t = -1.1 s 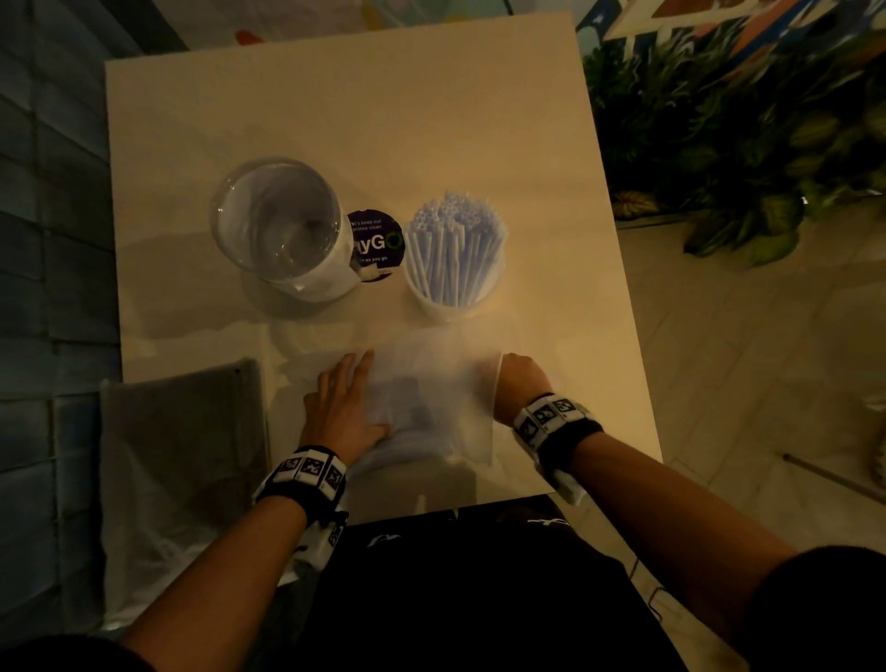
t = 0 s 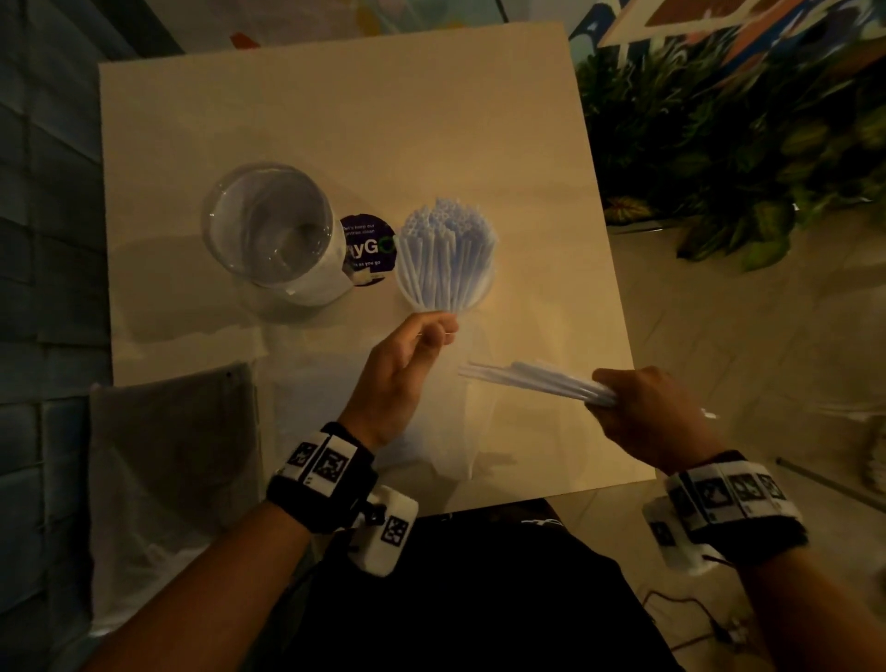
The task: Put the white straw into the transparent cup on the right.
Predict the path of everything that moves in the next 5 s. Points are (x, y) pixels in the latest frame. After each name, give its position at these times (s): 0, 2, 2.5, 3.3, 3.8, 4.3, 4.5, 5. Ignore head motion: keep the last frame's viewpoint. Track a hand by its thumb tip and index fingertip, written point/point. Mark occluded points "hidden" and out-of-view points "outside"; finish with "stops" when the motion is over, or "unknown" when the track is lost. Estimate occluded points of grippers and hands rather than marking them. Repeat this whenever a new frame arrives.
bunch of white wrapped straws: hidden hidden hidden (475, 407) (593, 413) (486, 389) (447, 390) (478, 337)
left hand: (438, 324)/(455, 320) (386, 449)/(379, 377) (394, 447)/(371, 379) (367, 424)/(339, 363) (380, 424)/(353, 364) (378, 335)/(391, 307) (448, 338)/(469, 322) (411, 344)/(470, 356)

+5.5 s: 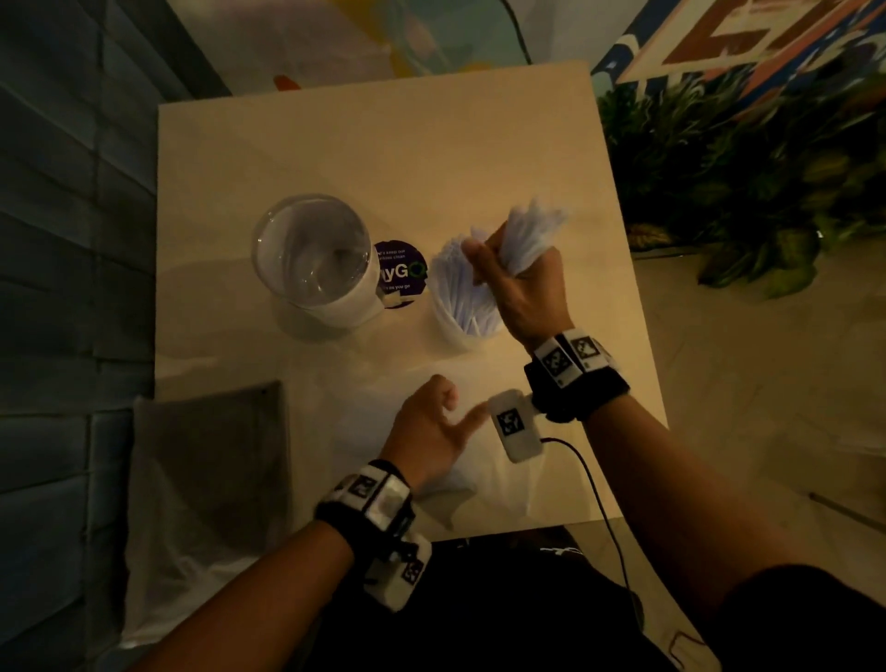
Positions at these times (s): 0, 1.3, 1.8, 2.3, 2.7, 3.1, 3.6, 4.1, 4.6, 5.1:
translucent plastic bag of straws: (401, 436) (462, 457) (385, 463) (372, 501) (390, 484) (364, 450) (363, 449) (394, 453) (409, 490) (407, 516)
left hand: (489, 407)/(455, 405) (405, 443)/(401, 428) (367, 408)/(353, 365) (390, 427)/(398, 401) (388, 415)/(395, 407) (374, 404)/(381, 380) (417, 430)/(389, 382) (413, 422)/(399, 388) (449, 435)/(425, 400) (414, 406)/(430, 402)
right hand: (475, 242)/(480, 267) (480, 426)/(502, 428) (473, 396)/(449, 384) (439, 394)/(424, 411) (455, 389)/(467, 377) (398, 419)/(421, 375) (402, 416)/(400, 406) (400, 408)/(405, 397) (389, 368)/(402, 370) (373, 412)/(396, 382)

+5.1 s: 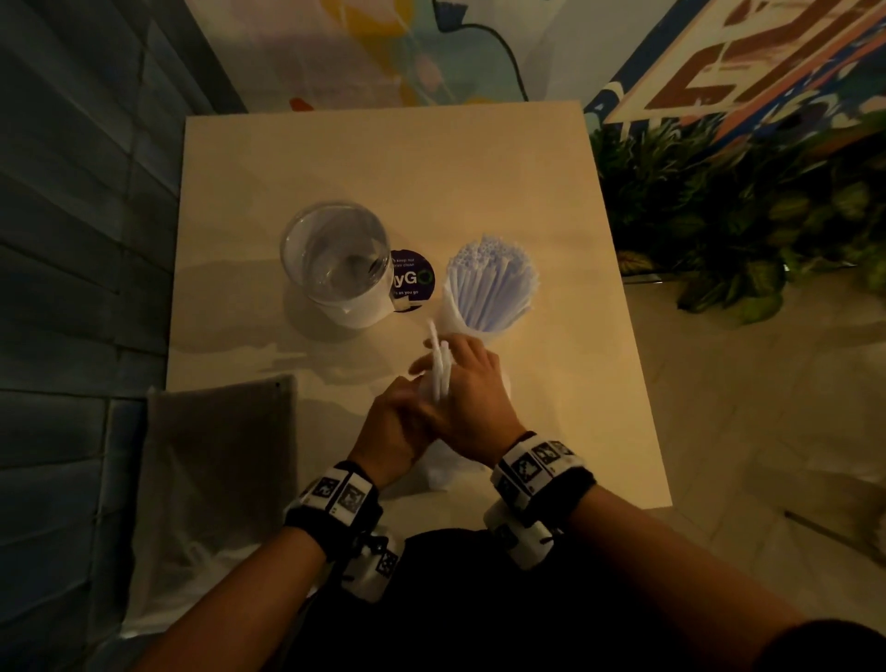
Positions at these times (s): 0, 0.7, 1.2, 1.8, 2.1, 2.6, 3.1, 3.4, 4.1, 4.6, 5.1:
translucent plastic bag of straws: (443, 464) (440, 404) (416, 394) (394, 408) (398, 412) (419, 410) (420, 417) (419, 411) (424, 409) (431, 396) (429, 394)
bunch of white wrapped straws: (440, 366) (584, 293) (616, 294) (527, 362) (513, 376) (518, 321) (413, 368) (429, 352) (430, 323) (490, 310) (643, 184)
left hand: (429, 394)/(442, 392) (432, 406)/(418, 382) (406, 397)/(392, 377) (380, 413)/(368, 397) (383, 422)/(374, 401) (416, 413)/(397, 393) (406, 402)/(395, 381) (409, 397)/(395, 385) (425, 389)/(410, 384) (417, 386)/(403, 387) (411, 389)/(398, 383)
right hand: (395, 394)/(414, 370) (529, 279)/(527, 326) (581, 250)/(560, 303) (505, 338)/(505, 385) (491, 369)/(505, 406) (488, 323)/(473, 355) (401, 399)/(409, 400) (409, 384)/(416, 393) (409, 362)/(421, 358) (472, 293)/(463, 338) (592, 145)/(582, 212)

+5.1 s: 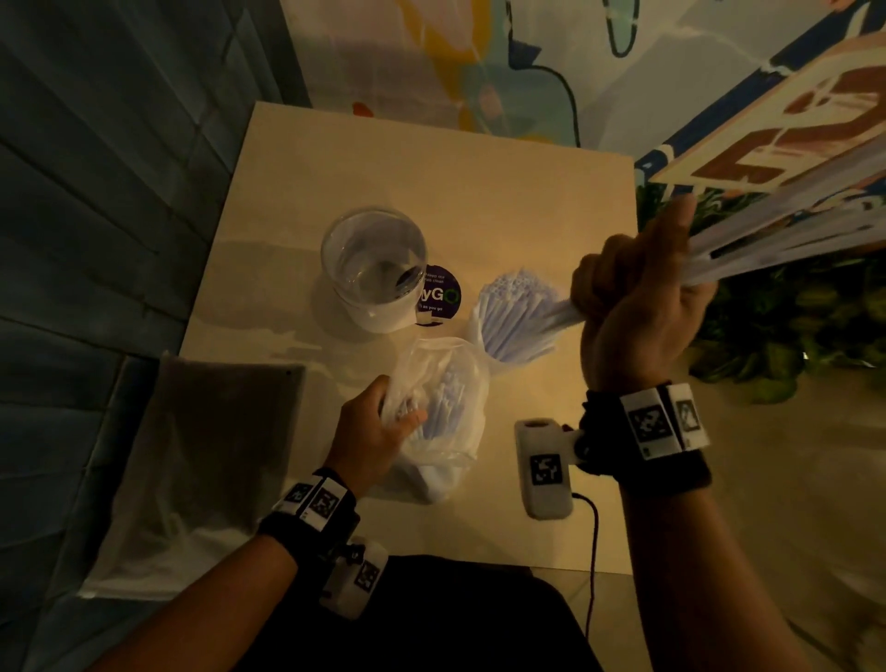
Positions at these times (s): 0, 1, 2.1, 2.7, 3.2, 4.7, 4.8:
bunch of white wrapped straws: hidden hidden (460, 390) (491, 396) (604, 303) hidden hidden
left hand: (422, 405)/(410, 396) (407, 395)/(402, 369) (417, 393)/(412, 367) (426, 397)/(420, 385) (408, 398)/(402, 379) stops
right hand: (660, 209)/(640, 272) (436, 415)/(439, 422) (454, 372)/(460, 385) (530, 297)/(534, 342) (675, 194)/(657, 253) (496, 304)/(526, 264) (488, 310)/(525, 260)

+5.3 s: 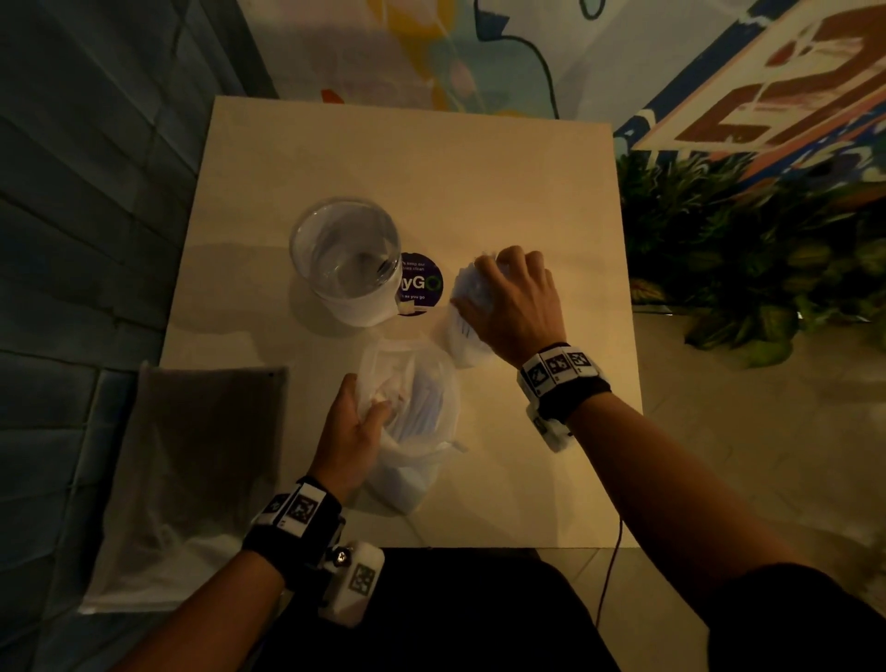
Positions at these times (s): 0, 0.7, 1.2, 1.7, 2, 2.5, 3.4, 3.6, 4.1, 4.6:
translucent plastic bag of straws: (411, 420) (413, 425) (406, 421) (400, 427) (395, 428) (396, 411) (425, 417) (426, 418) (415, 420) (400, 422)
bunch of white wrapped straws: hidden hidden hidden hidden hidden (439, 399) (496, 387) (557, 324) (504, 305) hidden
single white wrapped straw: hidden hidden hidden hidden hidden hidden hidden hidden (478, 350) (460, 392)
left hand: (389, 400)/(384, 381) (392, 402)/(389, 380) (384, 380)/(381, 366) (379, 392)/(391, 378) (363, 381)/(370, 367) (366, 380)/(381, 360) (396, 376)/(400, 372) (390, 374)/(400, 370) (374, 379)/(377, 369) (357, 379)/(362, 365)
right hand: (457, 307)/(480, 269) (475, 277)/(501, 241) (425, 411)/(417, 415) (393, 430)/(413, 450) (426, 412)/(441, 437) (424, 401)/(433, 407) (537, 286)/(545, 343) (604, 232)/(604, 294) (527, 224)/(518, 267) (575, 326)/(573, 344)

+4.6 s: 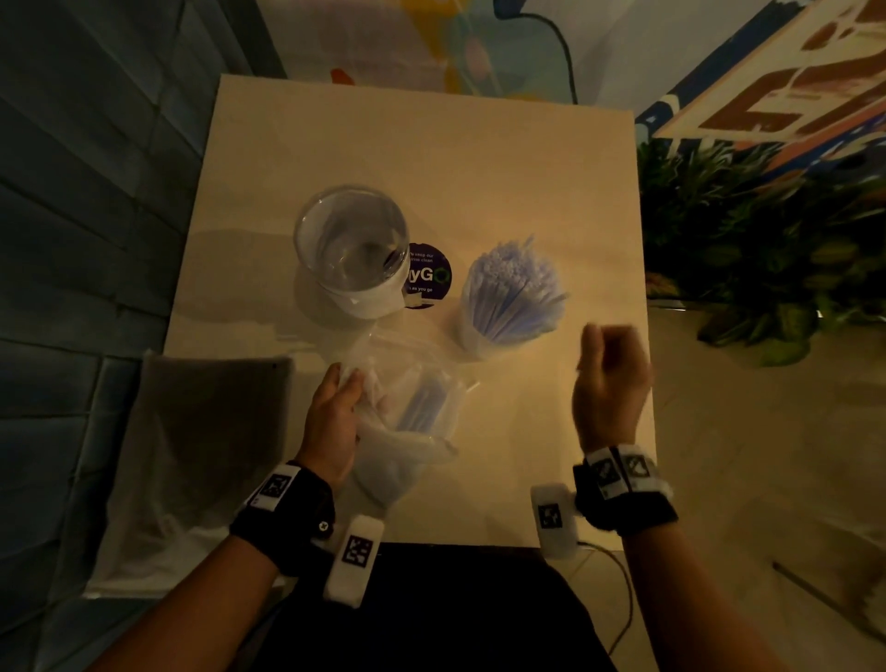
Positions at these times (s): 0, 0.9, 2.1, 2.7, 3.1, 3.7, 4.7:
translucent plastic bag of straws: (404, 420) (379, 425) (395, 416) (401, 423) (407, 418) (403, 424) (412, 428)
single white wrapped straw: (467, 391) (462, 427) (540, 312) hidden hidden hidden hidden
left hand: (360, 375)/(367, 360) (331, 391)/(337, 375) (357, 377)/(361, 372) (378, 371)/(380, 367) (441, 403)/(421, 384) (384, 366)/(392, 360) (394, 376)/(402, 370)
right hand: (589, 329)/(585, 347) (472, 445)/(477, 441) (526, 327)/(528, 322) (426, 418)/(443, 432) (404, 427)/(441, 414) (407, 438)/(432, 384) (409, 420)/(441, 430)

